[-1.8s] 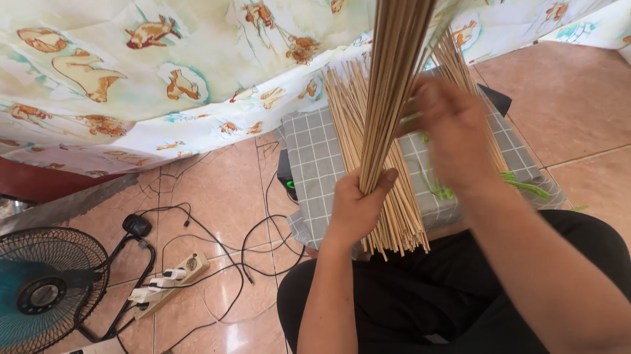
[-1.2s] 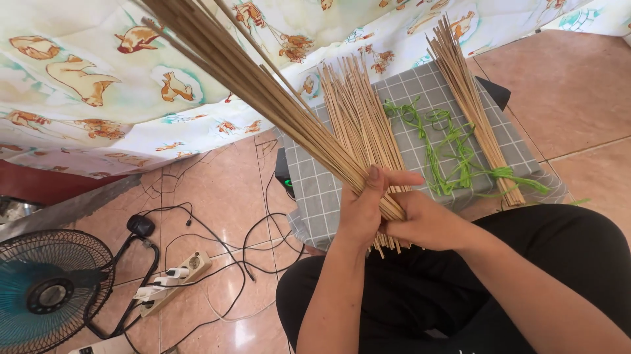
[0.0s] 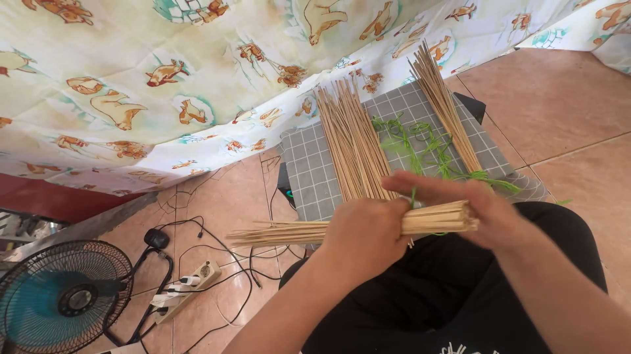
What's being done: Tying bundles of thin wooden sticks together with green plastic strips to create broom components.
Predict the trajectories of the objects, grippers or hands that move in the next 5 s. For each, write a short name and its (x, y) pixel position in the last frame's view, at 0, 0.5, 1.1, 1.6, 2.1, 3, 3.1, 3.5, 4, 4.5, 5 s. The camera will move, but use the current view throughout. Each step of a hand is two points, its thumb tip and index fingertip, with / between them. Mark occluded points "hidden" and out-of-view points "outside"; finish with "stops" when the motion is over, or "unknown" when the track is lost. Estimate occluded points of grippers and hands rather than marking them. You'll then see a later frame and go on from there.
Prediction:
bundle of thin wooden sticks: (345, 226) (340, 242) (298, 214) (322, 234) (292, 220) (287, 230) (272, 226) (288, 241) (283, 248) (281, 246) (288, 272)
green plastic strip: (412, 182) (420, 183) (373, 172) (415, 209) (412, 209) (408, 199) (401, 199) (407, 203) (411, 213) (394, 202) (397, 204)
left hand: (404, 229)/(395, 221) (436, 252)/(420, 225) (356, 185)/(370, 175) (393, 223)/(386, 220) (375, 202)/(370, 211) (382, 199)/(375, 204) (372, 196)/(365, 205) (382, 206)/(376, 211) (378, 211)/(374, 213) (365, 206)/(360, 203) (376, 222)/(371, 219)
right hand: (470, 184)/(400, 180) (428, 196)/(408, 197) (430, 247)/(413, 235) (412, 181)/(411, 177) (471, 219)/(448, 200) (431, 264)/(427, 265) (448, 287)/(443, 269) (426, 266)/(408, 258) (417, 259)/(408, 263) (411, 263)/(396, 259) (408, 259)/(397, 254)

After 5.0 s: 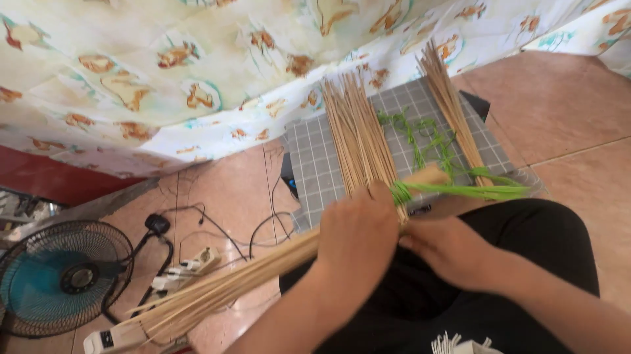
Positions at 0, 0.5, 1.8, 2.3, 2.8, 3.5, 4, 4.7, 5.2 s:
bundle of thin wooden sticks: (291, 253) (316, 269) (391, 254) (386, 242) (381, 239) (375, 244) (381, 239) (386, 238) (380, 236)
green plastic strip: (401, 192) (418, 219) (410, 193) (396, 175) (393, 169) (392, 200) (393, 175) (401, 175) (395, 173)
left hand: (381, 208)/(376, 204) (416, 243)/(397, 233) (407, 181)/(412, 186) (385, 157)/(384, 160) (400, 171)/(400, 167) (389, 166)/(374, 181) (383, 175)/(397, 176) (396, 172)/(400, 166) (391, 168)/(393, 165)
right hand: (410, 246)/(399, 241) (420, 228)/(409, 212) (424, 187)/(425, 202) (421, 164)/(406, 168) (396, 173)/(389, 163) (390, 183)/(381, 180) (393, 181)/(384, 181) (408, 166)/(402, 168) (404, 180)/(415, 138)

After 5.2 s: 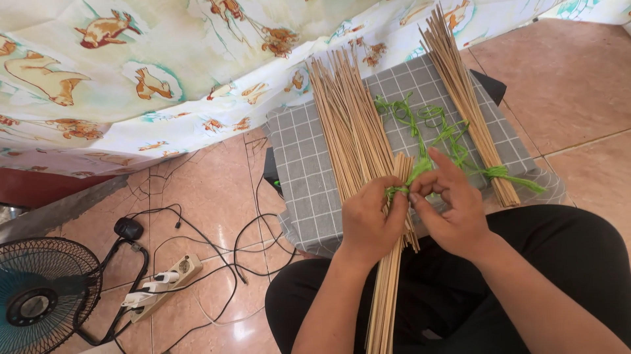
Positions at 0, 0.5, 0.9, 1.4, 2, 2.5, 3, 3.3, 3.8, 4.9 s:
bundle of thin wooden sticks: (388, 275) (381, 275) (375, 273) (375, 285) (447, 262) (597, 105) (495, 96) (480, 110) stops
green plastic strip: (404, 190) (401, 195) (401, 194) (394, 198) (572, 135) (630, 205) (576, 193) (548, 186) (505, 176) hidden
left hand: (401, 186)/(403, 183) (397, 190)/(407, 193) (401, 185)/(407, 193) (379, 183)/(374, 162) (351, 171)/(338, 147) (351, 170)/(342, 157) (351, 178)/(331, 171) (350, 177)/(338, 181) (364, 178)/(328, 164) (354, 181)/(319, 151)
right hand: (414, 194)/(430, 145) (401, 197)/(399, 186) (416, 190)/(413, 190) (431, 208)/(431, 212) (550, 164)/(549, 150) (601, 181)/outside (502, 133)/(512, 122) (493, 143)/(496, 136) (485, 142)/(498, 123) (475, 139)/(492, 123)

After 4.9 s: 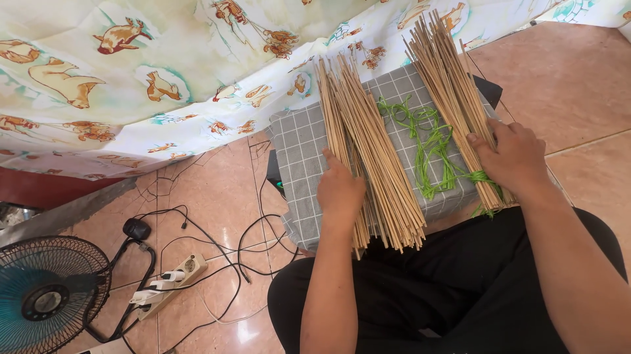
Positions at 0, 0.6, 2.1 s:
bundle of thin wooden sticks: (339, 152) (331, 160) (307, 102)
left hand: (355, 180)/(320, 150) (343, 170)/(325, 156) (336, 144)/(327, 145)
right hand: (474, 137)/(491, 122) (476, 137)/(491, 123) (448, 128)/(451, 112)

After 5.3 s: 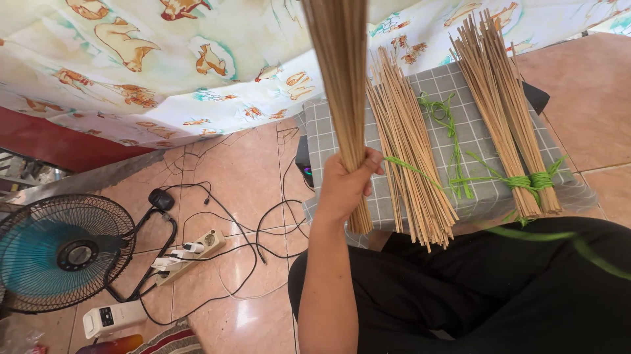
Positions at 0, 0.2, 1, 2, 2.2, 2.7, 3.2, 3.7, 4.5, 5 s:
bundle of thin wooden sticks: (348, 113) (373, 111) (309, 108) (330, 114) (347, 118) (327, 212) (380, 227) (361, 256) (289, 214) (314, 228)
green plastic strip: hidden (538, 214) (508, 181) (543, 252) (546, 244) (551, 242) (479, 191) (470, 211) (424, 187) (442, 192)
left hand: (377, 154)/(376, 158) (397, 163)/(396, 167) (366, 140)/(365, 138) (418, 165)/(396, 141) (407, 178)/(332, 141) (409, 231)/(403, 226) (456, 232)/(439, 218) (480, 294)/(421, 257) (384, 185)/(383, 184) (423, 214)/(409, 211)

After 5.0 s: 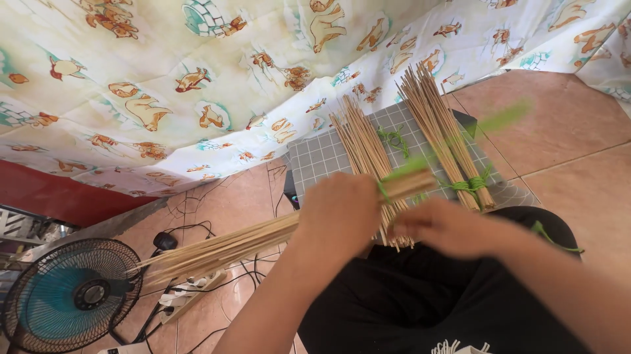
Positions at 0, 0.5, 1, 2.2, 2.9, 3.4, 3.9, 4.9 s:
bundle of thin wooden sticks: (291, 226) (320, 230) (307, 224) (323, 232) (281, 250) (346, 264) (376, 267) (393, 248)
green plastic strip: (384, 190) (420, 225) (421, 234) (428, 233) (389, 205) (400, 245) (406, 202) (400, 182)
left hand: (369, 205)/(360, 205) (395, 212)/(385, 224) (393, 222)/(388, 229) (397, 229)/(390, 232) (367, 211)/(361, 213) (414, 263)/(393, 265) (395, 175)/(418, 203) (382, 167)/(385, 168)
right hand: (405, 234)/(400, 236) (420, 207)/(409, 208) (434, 199)/(428, 196) (435, 204)/(426, 204) (410, 253)/(404, 249) (404, 216)/(402, 226) (421, 188)/(419, 205) (429, 167)/(419, 173)

